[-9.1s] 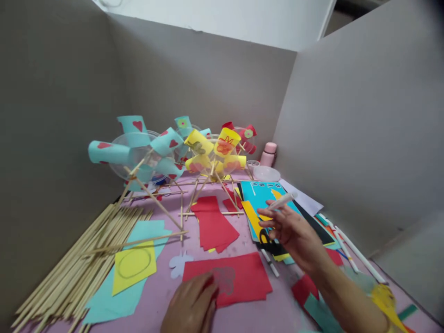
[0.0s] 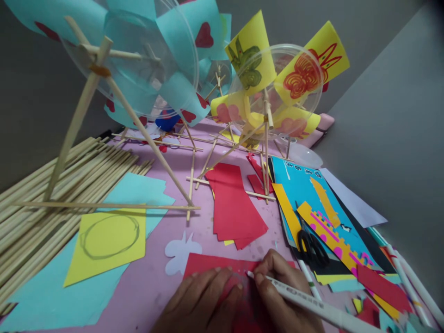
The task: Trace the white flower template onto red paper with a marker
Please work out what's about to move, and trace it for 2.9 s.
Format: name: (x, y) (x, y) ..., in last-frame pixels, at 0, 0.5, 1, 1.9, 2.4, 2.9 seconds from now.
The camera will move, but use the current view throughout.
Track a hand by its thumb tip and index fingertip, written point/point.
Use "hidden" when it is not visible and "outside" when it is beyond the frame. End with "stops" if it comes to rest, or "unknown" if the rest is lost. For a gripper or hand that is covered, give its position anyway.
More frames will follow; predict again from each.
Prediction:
red paper with gray drawing: (239, 291) (239, 291) (240, 291) (254, 325) outside (263, 318)
white marker: (312, 304) (338, 299) (344, 299) outside outside outside
right hand: (256, 278)/(263, 289) (269, 264)/(274, 279) (292, 238)/(279, 244) (327, 310)/(335, 304) outside/(344, 301) (358, 309)/(340, 297)

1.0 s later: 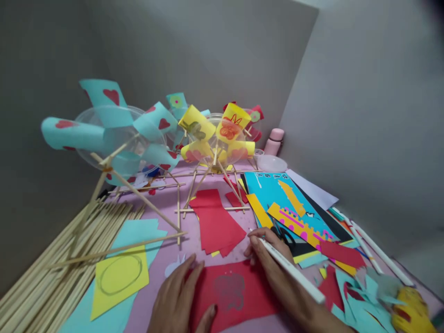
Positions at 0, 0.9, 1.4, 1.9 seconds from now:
red paper with gray drawing: (231, 292) (234, 306) (235, 312) (238, 299)
white marker: (290, 268) (303, 311) (333, 299) (324, 298)
left hand: (209, 303)/(203, 268) (192, 289)/(187, 261) unknown
right hand: (253, 236)/(249, 244) (274, 277)/(281, 272) (291, 284)/(286, 268) (286, 268)/(288, 267)

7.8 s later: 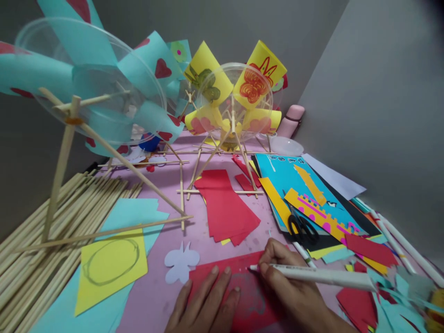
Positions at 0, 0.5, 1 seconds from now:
white marker: (316, 275) (317, 273) outside
right hand: (262, 265)/(269, 278) (261, 257)/(268, 272) (334, 255)/(311, 259)

